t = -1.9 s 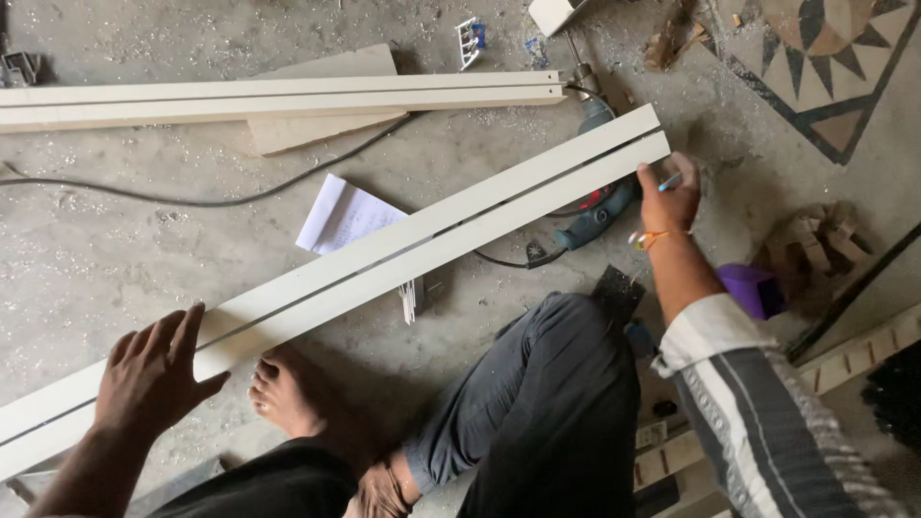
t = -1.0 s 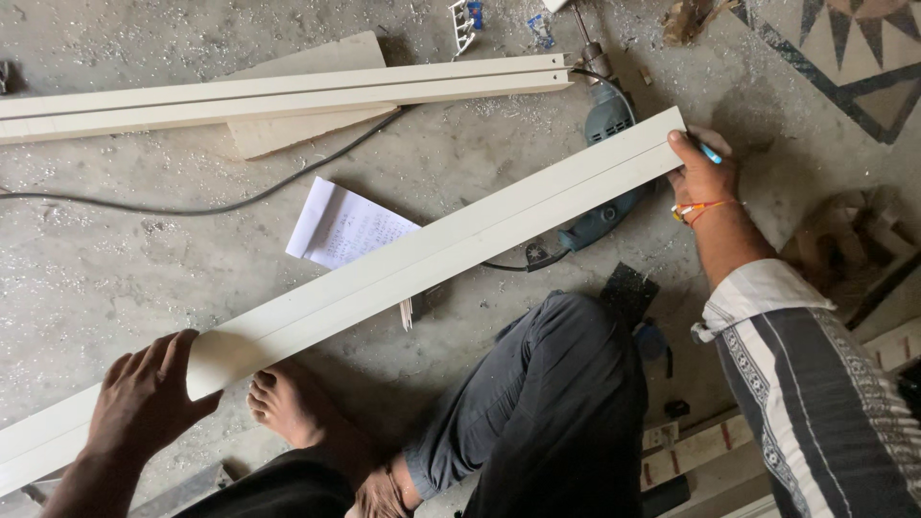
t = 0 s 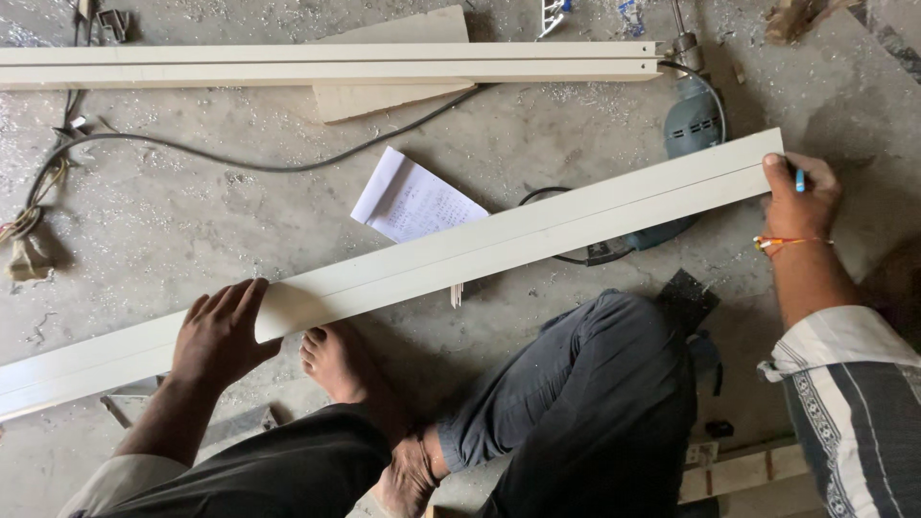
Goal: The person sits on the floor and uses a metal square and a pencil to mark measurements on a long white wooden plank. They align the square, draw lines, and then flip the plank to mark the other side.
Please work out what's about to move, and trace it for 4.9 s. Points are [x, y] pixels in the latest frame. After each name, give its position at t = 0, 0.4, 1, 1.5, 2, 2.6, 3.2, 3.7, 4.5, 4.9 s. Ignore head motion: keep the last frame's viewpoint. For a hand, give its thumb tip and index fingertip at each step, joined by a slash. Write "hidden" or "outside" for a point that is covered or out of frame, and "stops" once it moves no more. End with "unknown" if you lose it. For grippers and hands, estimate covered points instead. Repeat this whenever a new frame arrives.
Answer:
long white plank pair: [396, 272] [394, 268] [351, 271] [329, 271] [328, 267] [338, 260] [328, 272] [322, 277] stops
metal try square: [242, 424] [242, 424] [242, 424] [216, 414] [200, 423] [223, 332] [275, 281] [276, 281] [262, 282] [272, 281]
blue pencil: [800, 180] [847, 191] [428, 213] [439, 207] [443, 204] [430, 199] [438, 209] stops
left hand: [281, 342]/[266, 281] [279, 336]/[263, 271] [288, 318]/[274, 254] [330, 342]/[297, 310] [334, 311]/[322, 285] [248, 378]/[240, 358] [286, 340]/[290, 290] [301, 335]/[297, 282] [286, 331]/[284, 316] [297, 327]/[296, 295]
right hand: [764, 156]/[774, 154] [839, 150]/[834, 146] [450, 271]/[415, 221] [456, 263]/[423, 216] [460, 260]/[426, 210] [453, 257]/[418, 209] [457, 263]/[421, 216] stops

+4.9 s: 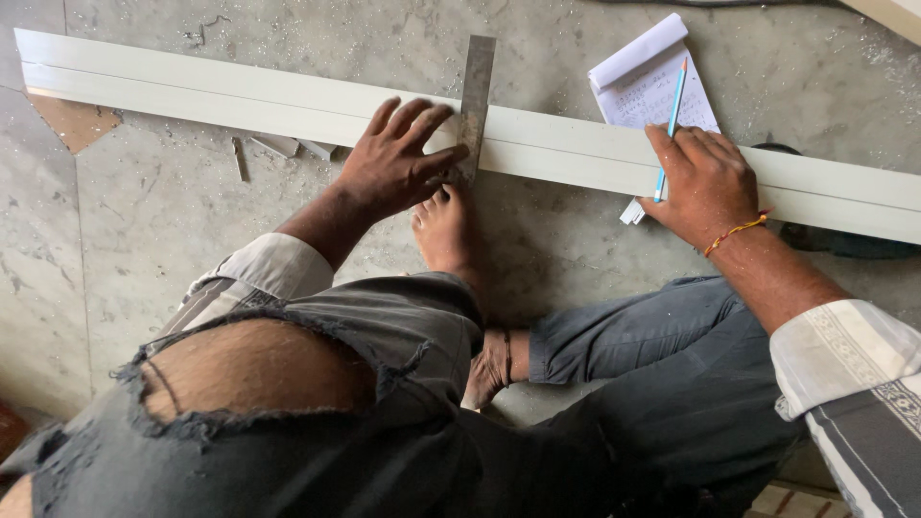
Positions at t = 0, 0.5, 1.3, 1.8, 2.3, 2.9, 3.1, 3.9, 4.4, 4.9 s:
long white plank pair: [504, 141] [498, 143] [495, 142] [496, 143] [497, 144] [499, 142] [495, 143] [507, 150] [517, 154] [517, 154]
metal try square: [473, 115] [478, 119] [481, 118] [480, 119] [479, 120] [476, 118] [479, 118] [492, 130] [534, 136] [532, 136]
blue pencil: [671, 128] [674, 129] [677, 127] [550, 140] [539, 171] [525, 142] [504, 240] [677, 121] [680, 109] [682, 111]
left hand: [446, 179]/[468, 145] [444, 188]/[473, 139] [449, 188]/[476, 139] [447, 191]/[476, 145] [448, 191]/[475, 142] [450, 188]/[474, 141] [447, 191]/[472, 143] [459, 202]/[488, 149] [489, 207]/[526, 157] [489, 206]/[527, 157]
right hand: [644, 191]/[655, 126] [644, 190]/[654, 129] [639, 200]/[658, 122] [544, 145]/[542, 126] [533, 179]/[532, 160] [520, 154]/[524, 127] [505, 243]/[501, 226] [652, 204]/[663, 136] stops

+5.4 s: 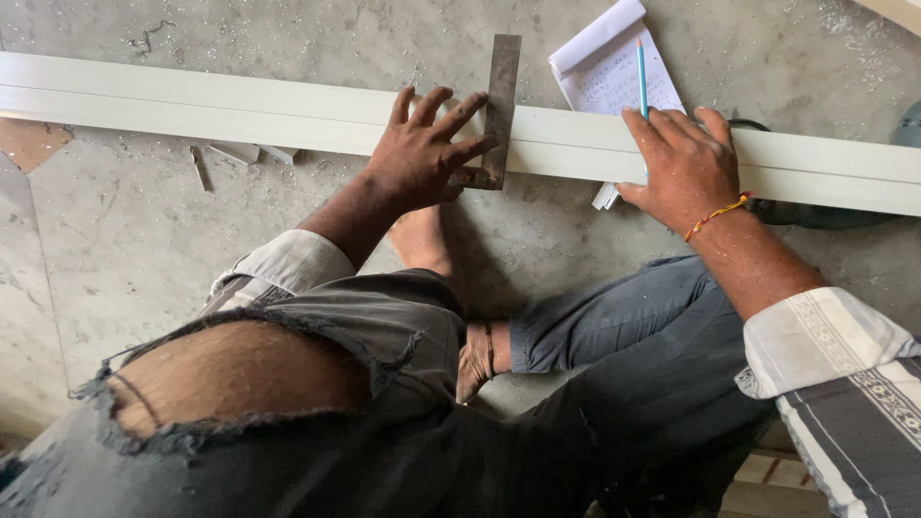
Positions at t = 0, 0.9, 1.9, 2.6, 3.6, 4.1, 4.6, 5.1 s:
metal try square: [499, 118] [501, 118] [501, 117] [501, 118] [479, 110] stops
blue pencil: [642, 83] [643, 83] [546, 192] [566, 148] [641, 77] stops
left hand: [461, 192]/[493, 141] [461, 193]/[493, 140] [471, 188]/[493, 144] [468, 186]/[491, 143] [454, 184]/[473, 132] stops
right hand: [622, 184]/[628, 113] [623, 184]/[629, 113] [545, 209]/[545, 189] [563, 166]/[560, 142] [625, 185]/[629, 111] stops

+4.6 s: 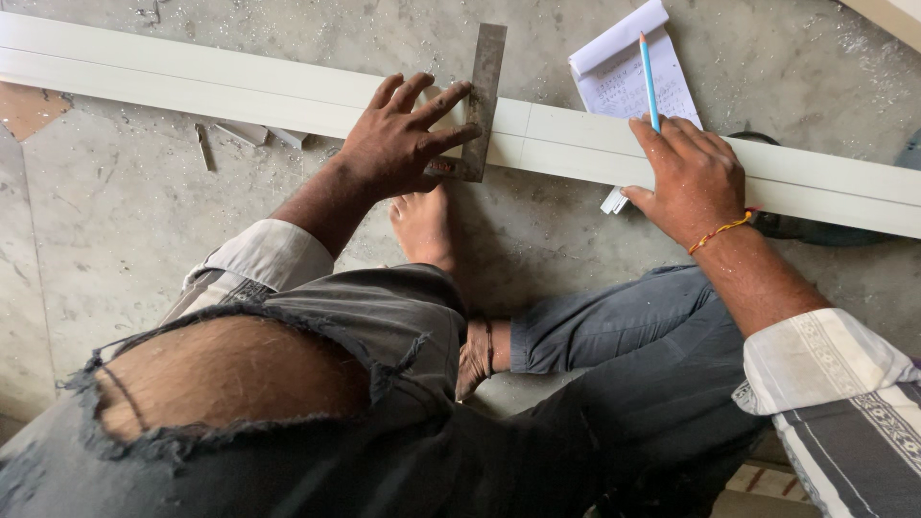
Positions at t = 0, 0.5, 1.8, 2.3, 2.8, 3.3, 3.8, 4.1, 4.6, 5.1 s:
metal try square: [482, 109] [483, 110] [483, 105] [483, 105] [483, 106] [486, 104] [429, 60] [488, 68] [497, 72] [500, 75]
blue pencil: [649, 85] [649, 87] [525, 137] [525, 136] [527, 135] [689, 84] [648, 51] [659, 54] [659, 61] [658, 63]
left hand: [446, 183]/[477, 133] [445, 182]/[478, 132] [444, 179]/[479, 130] [444, 179]/[478, 131] [452, 178]/[477, 131] [451, 166]/[457, 145] [417, 132]/[410, 105] [457, 123]/[480, 103] [466, 132]/[496, 100] [469, 132]/[498, 102]
right hand: [627, 191]/[638, 121] [627, 193]/[638, 121] [526, 157]/[526, 132] [526, 159]/[524, 133] [527, 158]/[529, 129] [639, 159]/[645, 123] [638, 136]/[641, 111] [636, 143]/[643, 117] stops

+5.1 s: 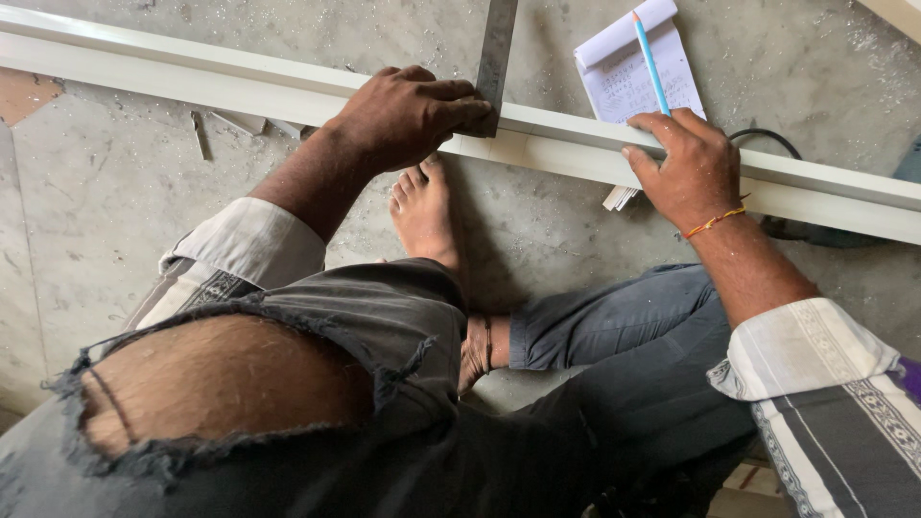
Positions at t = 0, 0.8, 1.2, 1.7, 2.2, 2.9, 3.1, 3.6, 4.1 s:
long white plank pair: [489, 132] [487, 134] [490, 134] [500, 124] [496, 122] [502, 133] [502, 136] [518, 142] [552, 164]
metal try square: [492, 75] [493, 75] [494, 73] [371, 12] [239, 86] [346, 48] [339, 42] [365, 11] [352, 35]
blue pencil: [651, 65] [554, 157] [600, 152] [653, 68] [647, 79] [626, 82] [629, 99] [632, 107] outside
left hand: [461, 131]/[490, 101] [456, 132]/[490, 105] [463, 125]/[481, 103] [404, 81]/[374, 48] [339, 140]/[344, 106] [382, 144]/[396, 127] [383, 138]/[393, 124] [387, 139]/[389, 91] [373, 148]/[378, 104]
right hand: [626, 151]/[634, 115] [562, 146]/[554, 138] [591, 160]/[584, 150] [615, 192]/[639, 113] [621, 190]/[638, 119] [635, 151]/[635, 121] [638, 162]/[636, 132] [621, 190]/[632, 142] outside

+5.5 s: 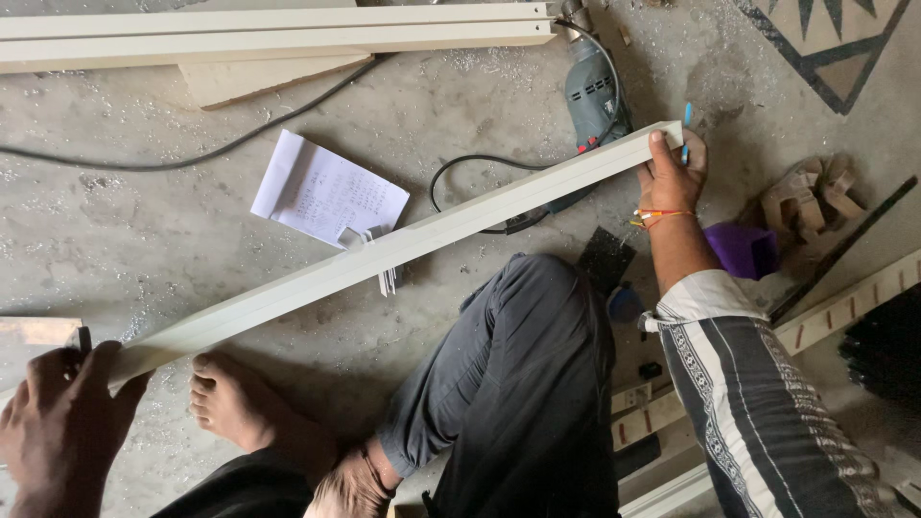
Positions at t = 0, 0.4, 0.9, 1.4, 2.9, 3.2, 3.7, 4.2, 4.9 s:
long white plank pair: [324, 278] [323, 280] [255, 304] [227, 311] [234, 311] stops
metal try square: [40, 332] [45, 332] [54, 322] [65, 294] [204, 279] [200, 280] [193, 283] stops
blue pencil: [686, 132] [687, 131] [572, 168] [299, 218] [313, 226] stops
left hand: [146, 369]/[105, 359] [147, 371]/[105, 363] [159, 365]/[129, 340] [167, 355]/[132, 325] [217, 348]/[228, 323] [218, 345]/[226, 322] [215, 346]/[220, 323] [215, 350]/[219, 322] [218, 354]/[223, 332]
right hand: [654, 133]/[679, 126] [652, 133]/[679, 125] [524, 202]/[538, 168] [345, 280]/[316, 259] [349, 281]/[318, 261] stops

